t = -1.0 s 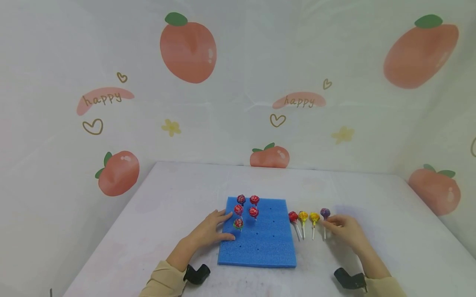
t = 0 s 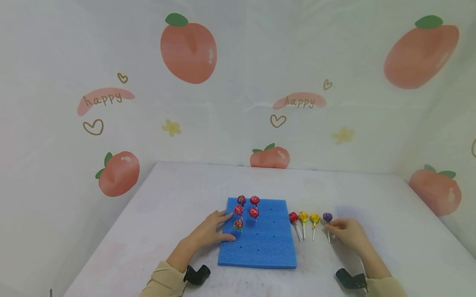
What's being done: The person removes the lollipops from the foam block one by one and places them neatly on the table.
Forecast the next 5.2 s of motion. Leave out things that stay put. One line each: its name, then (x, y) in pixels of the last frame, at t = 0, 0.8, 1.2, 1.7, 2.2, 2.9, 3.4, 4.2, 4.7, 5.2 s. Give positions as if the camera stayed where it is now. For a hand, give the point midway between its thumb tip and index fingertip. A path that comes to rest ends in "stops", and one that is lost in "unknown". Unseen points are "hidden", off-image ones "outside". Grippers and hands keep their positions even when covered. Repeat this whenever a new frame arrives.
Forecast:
right hand: (328, 230) (326, 230) (326, 231) (326, 230) (327, 228) (295, 219) (267, 217) (252, 221) (250, 217) (256, 215)

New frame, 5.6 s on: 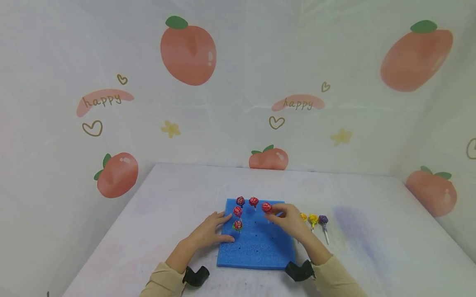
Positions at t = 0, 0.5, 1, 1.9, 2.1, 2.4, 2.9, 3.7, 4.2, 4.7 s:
red lollipop: (266, 208) (277, 208) (284, 208) (300, 206) (304, 205) (310, 206) (318, 206) (329, 207) (333, 209) (335, 212)
right hand: (263, 216) (274, 215) (280, 217) (296, 214) (300, 215) (307, 215) (316, 215) (328, 216) (332, 219) (335, 222)

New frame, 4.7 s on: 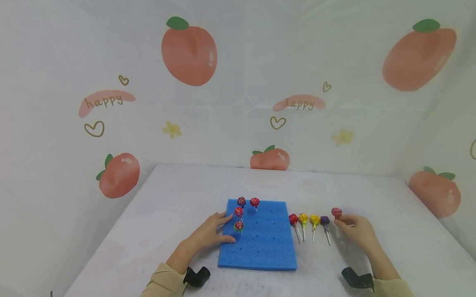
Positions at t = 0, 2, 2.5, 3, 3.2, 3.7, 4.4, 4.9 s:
right hand: (337, 222) (336, 230) (336, 229) (330, 223) (319, 218) (285, 211) (258, 208) (254, 209)

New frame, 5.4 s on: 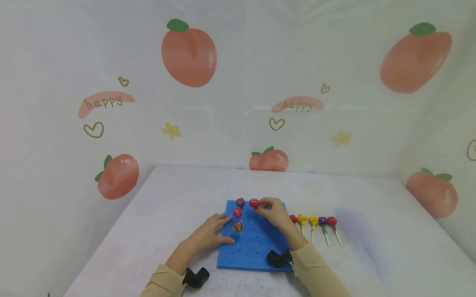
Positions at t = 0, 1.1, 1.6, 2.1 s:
red lollipop: (254, 203) (268, 201) (277, 202) (286, 204)
right hand: (253, 209) (266, 208) (276, 209) (283, 211)

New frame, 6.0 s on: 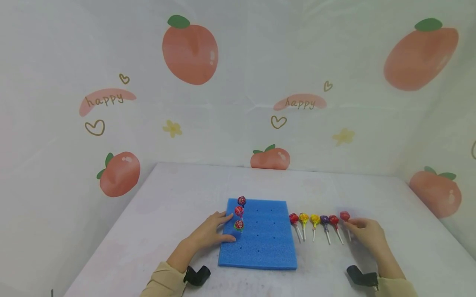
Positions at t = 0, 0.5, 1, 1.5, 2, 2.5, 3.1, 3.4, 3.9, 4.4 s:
right hand: (347, 226) (346, 227) (345, 227) (344, 225) (343, 217) (311, 213) (266, 222) (251, 228) (238, 232) (237, 232)

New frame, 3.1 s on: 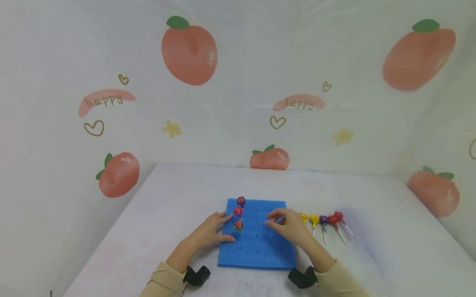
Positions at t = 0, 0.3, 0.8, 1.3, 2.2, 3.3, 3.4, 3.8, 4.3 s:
green and red lollipop: (238, 225) (238, 225) (238, 225) (238, 226) (239, 219) (253, 216) (255, 216) (261, 214) (270, 212)
right hand: (265, 222) (251, 229) (238, 233) (236, 232) (237, 227) (251, 224) (251, 224) (258, 222) (268, 221)

